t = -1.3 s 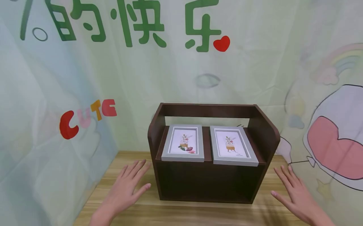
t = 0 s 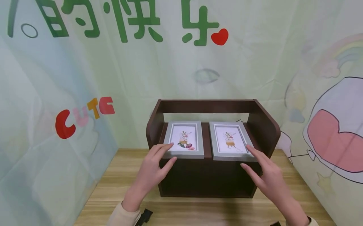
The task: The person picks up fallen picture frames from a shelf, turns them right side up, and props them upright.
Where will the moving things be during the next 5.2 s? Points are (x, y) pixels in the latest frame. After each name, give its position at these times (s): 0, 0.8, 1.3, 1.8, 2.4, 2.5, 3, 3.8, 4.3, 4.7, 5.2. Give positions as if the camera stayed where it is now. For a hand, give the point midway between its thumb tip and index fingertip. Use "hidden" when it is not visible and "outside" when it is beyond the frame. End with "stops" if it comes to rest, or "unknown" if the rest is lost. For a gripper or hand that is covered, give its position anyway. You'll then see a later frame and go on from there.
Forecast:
gray picture frame with plant print and purple flowers: (184, 139) (184, 139) (185, 139) (185, 139) (186, 138) (186, 137) (186, 132) (186, 126) stops
left hand: (169, 151) (172, 136) (169, 134) (167, 134) (164, 132) (164, 131) (163, 128) (160, 124) stops
right hand: (237, 156) (200, 136) (190, 135) (189, 139) (192, 133) (193, 132) (196, 130) (197, 126) stops

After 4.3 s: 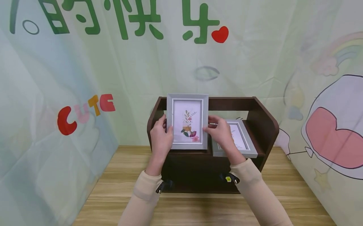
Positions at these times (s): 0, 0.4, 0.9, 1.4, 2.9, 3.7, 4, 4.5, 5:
left hand: (162, 120) (162, 120) (162, 122) (163, 122) (168, 132) (174, 135) (176, 136) (178, 137) (179, 137)
right hand: (198, 122) (198, 121) (199, 122) (198, 122) (201, 120) (201, 116) (199, 113) (196, 106) (188, 101)

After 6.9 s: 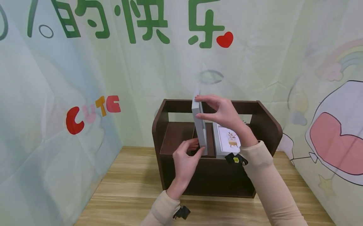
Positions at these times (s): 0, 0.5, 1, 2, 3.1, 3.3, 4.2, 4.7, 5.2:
left hand: (195, 143) (196, 144) (195, 143) (187, 141) (176, 137) (174, 137) (170, 138) stops

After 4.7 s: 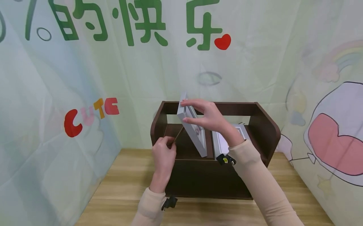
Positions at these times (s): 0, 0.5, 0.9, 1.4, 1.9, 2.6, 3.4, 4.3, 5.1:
left hand: (168, 140) (169, 141) (169, 140) (175, 136) (184, 135) (185, 134) (180, 133) (172, 126) (167, 123)
right hand: (176, 113) (177, 113) (180, 111) (187, 107) (187, 111) (188, 115) (192, 115) (198, 116) (200, 118)

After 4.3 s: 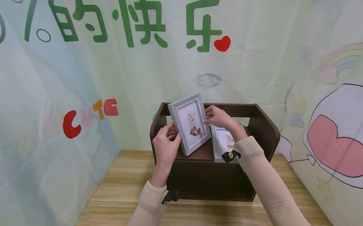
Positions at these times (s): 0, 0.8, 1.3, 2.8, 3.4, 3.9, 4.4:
left hand: (172, 127) (167, 124) (166, 123) (164, 122) (162, 124) (167, 123) (195, 125)
right hand: (197, 117) (199, 119) (201, 122) (198, 127) (193, 128) (196, 128) (214, 128)

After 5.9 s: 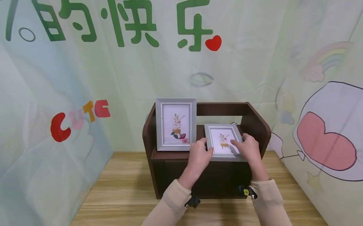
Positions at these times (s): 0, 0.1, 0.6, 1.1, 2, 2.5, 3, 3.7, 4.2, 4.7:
gray picture frame with orange planter print: (225, 142) (225, 142) (225, 140) (226, 135) (225, 131) (226, 130) (226, 129) (227, 127) (227, 126) (228, 124)
left hand: (203, 142) (203, 142) (203, 141) (203, 138) (202, 135) (202, 133) (202, 131) stops
right hand: (231, 136) (230, 136) (233, 135) (237, 131) (237, 128) (236, 127) (236, 126) (238, 125) stops

